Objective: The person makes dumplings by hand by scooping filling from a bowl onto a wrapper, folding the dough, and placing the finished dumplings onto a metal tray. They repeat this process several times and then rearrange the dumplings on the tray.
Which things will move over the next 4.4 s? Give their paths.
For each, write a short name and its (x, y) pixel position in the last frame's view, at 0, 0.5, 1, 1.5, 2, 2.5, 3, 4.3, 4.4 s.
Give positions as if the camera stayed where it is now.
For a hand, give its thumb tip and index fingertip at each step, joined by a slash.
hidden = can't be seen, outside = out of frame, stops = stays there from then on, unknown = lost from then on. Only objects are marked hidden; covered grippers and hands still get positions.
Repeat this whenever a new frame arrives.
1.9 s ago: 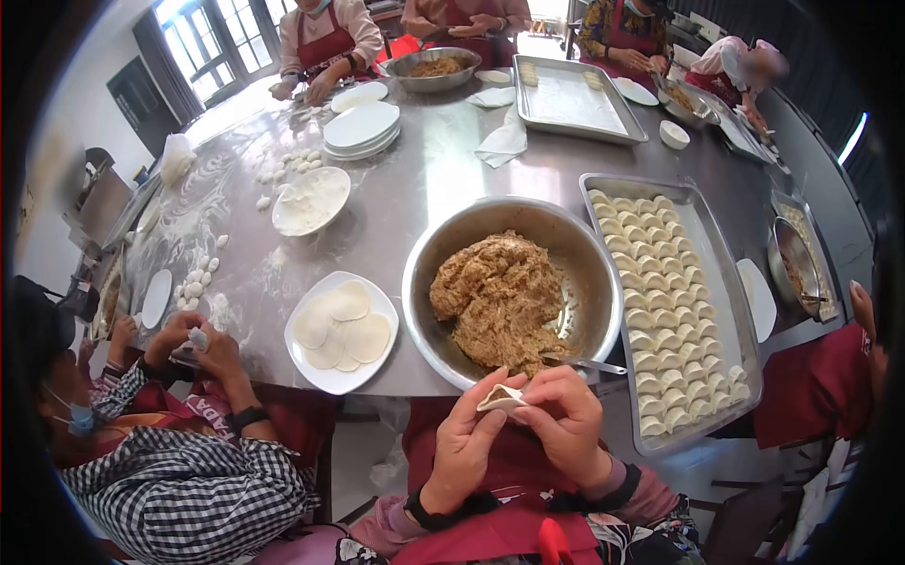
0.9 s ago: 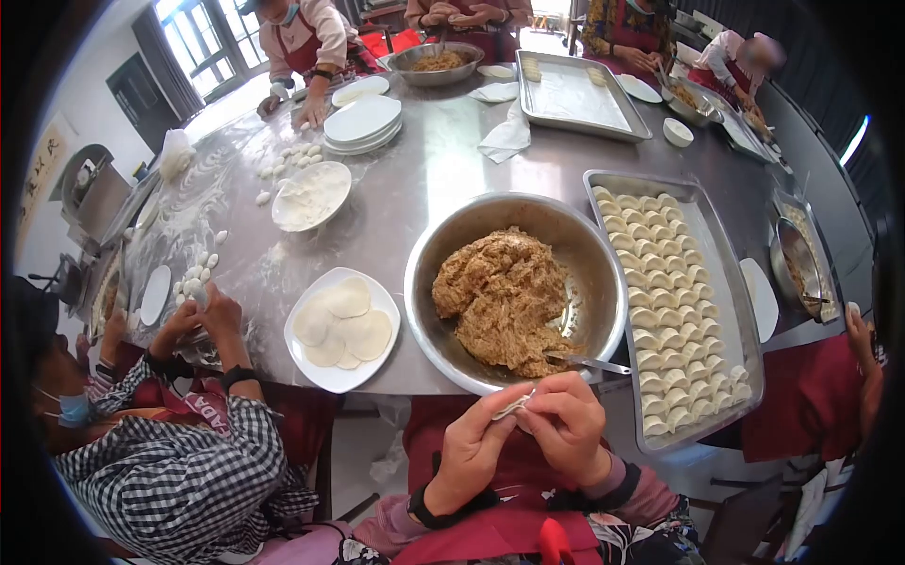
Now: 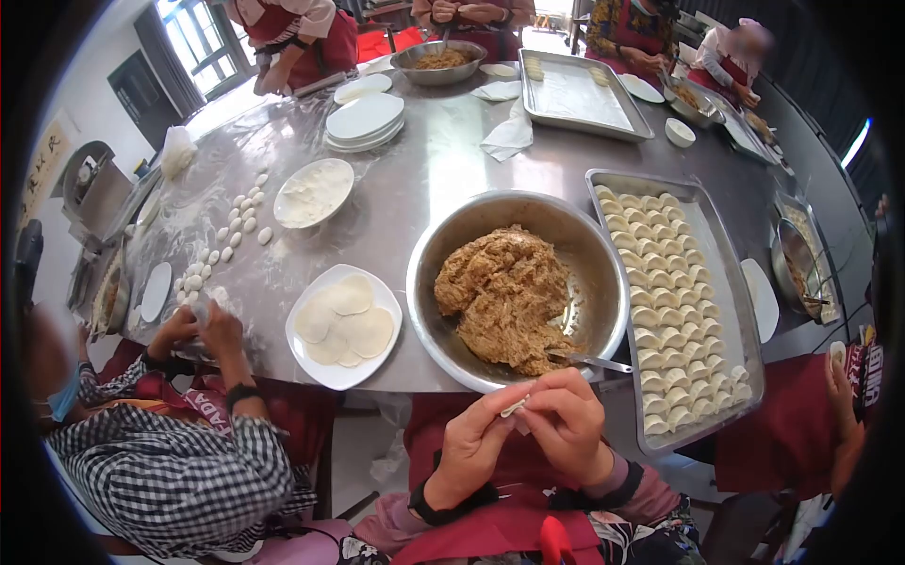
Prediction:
freshly folded white dumpling: (513, 408) (509, 405) (516, 413) (524, 418) (538, 415) (554, 410) (572, 405) (563, 430) (569, 432)
left hand: (515, 418)/(524, 385) (502, 411)/(508, 376) (512, 418)/(509, 374) (512, 425)/(509, 379) (533, 425)/(535, 403) (549, 439)/(536, 391) (547, 418)/(556, 375) (552, 397)/(592, 390) (567, 395)/(603, 394)
right hand: (519, 410)/(527, 400) (511, 411)/(518, 401) (517, 411)/(521, 399) (511, 424)/(506, 405) (533, 426)/(531, 419) (546, 421)/(547, 405) (568, 404)/(569, 379) (570, 424)/(565, 414) (575, 428)/(575, 420)

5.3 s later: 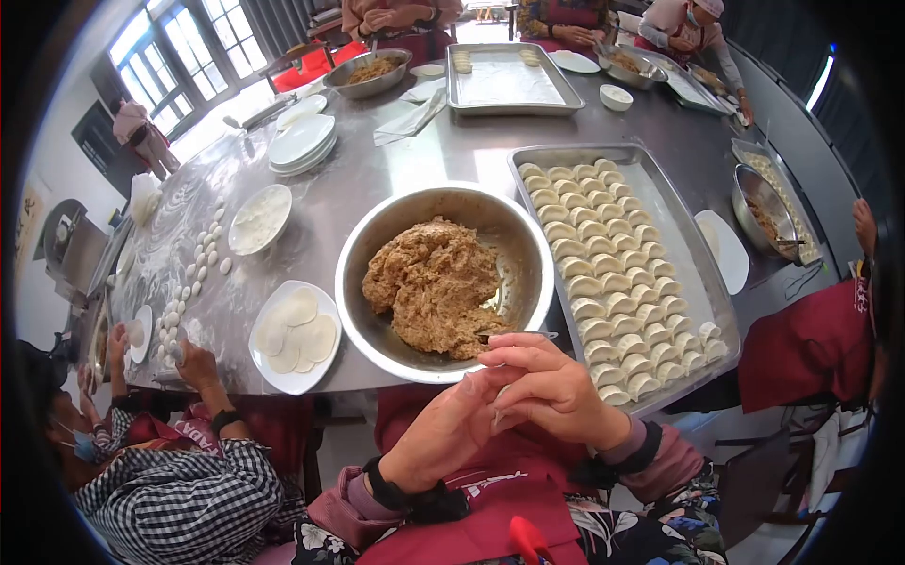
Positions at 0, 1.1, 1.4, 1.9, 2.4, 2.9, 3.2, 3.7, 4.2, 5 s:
freshly folded white dumpling: (498, 414) (647, 390) (700, 338) (726, 309) (728, 310) (731, 310) (725, 306) stops
left hand: (470, 372)/(528, 372) (601, 348)/(636, 347) (636, 334)/(649, 329) (615, 358)/(624, 351) (617, 358)/(619, 356) (619, 350)/(621, 347) (617, 357)/(620, 355) (618, 362)/(623, 361) (611, 365)/(624, 367) (615, 356)/(630, 353)
right hand: (506, 411)/(502, 405) (620, 398)/(626, 349) (682, 346)/(684, 324) (714, 313)/(714, 304) (716, 317)/(716, 305) (720, 314)/(721, 303) (718, 311)/(717, 302) stops

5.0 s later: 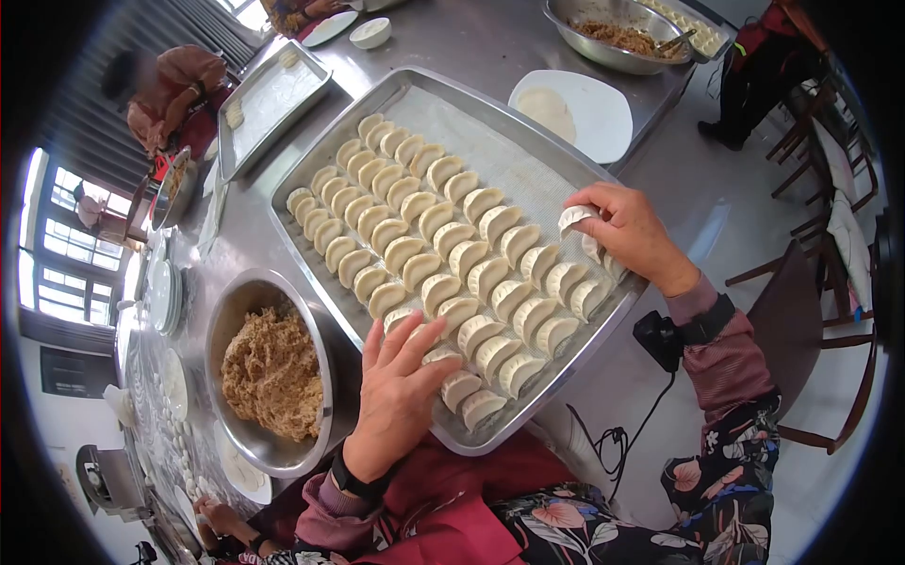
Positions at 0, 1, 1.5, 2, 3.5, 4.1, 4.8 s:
pleated crescent dumpling: (461, 388) (461, 388) (461, 388) (461, 388) (439, 385) (434, 389) (430, 394)
left hand: (438, 377)/(454, 366) (459, 390)/(455, 382) (453, 396)/(450, 391) (456, 401)/(449, 396) (416, 399)/(414, 395) unknown
right hand: (579, 224)/(574, 209) (575, 221)/(569, 208) (575, 212)/(564, 200) (574, 227)/(560, 218) (474, 382)/(472, 379) (473, 388)/(474, 384) (525, 364)/(526, 362)

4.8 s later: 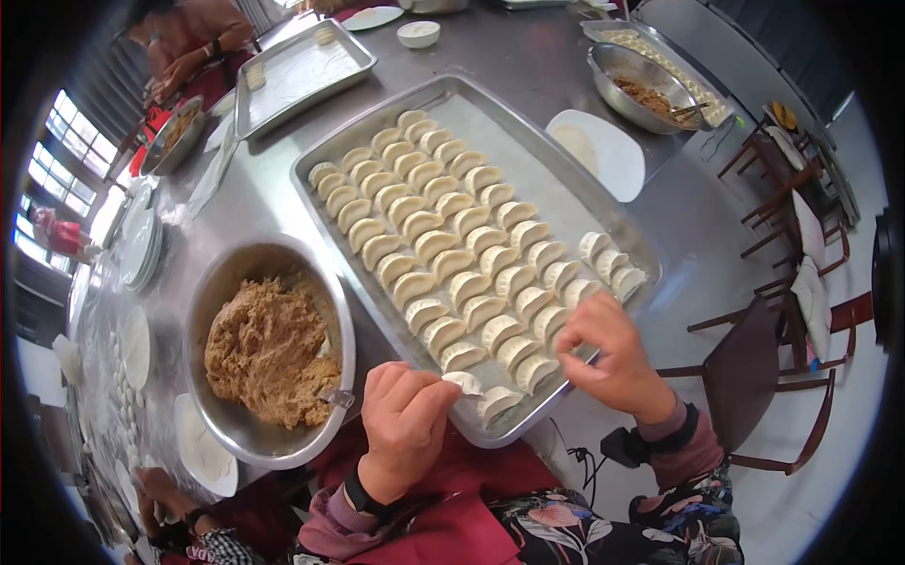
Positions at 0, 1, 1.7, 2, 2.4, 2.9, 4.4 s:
left hand: (453, 394)/(451, 393) (451, 415)/(457, 405) (430, 444)/(437, 434) (416, 451)/(426, 443) (406, 459)/(409, 453) (382, 481)/(375, 473) (309, 466)/(303, 455)
right hand: (567, 354)/(571, 351) (611, 341)/(613, 338) (610, 329)/(603, 322) (614, 350)/(613, 344) (632, 362)/(629, 368) (650, 334)/(642, 327) (495, 410)/(497, 390)

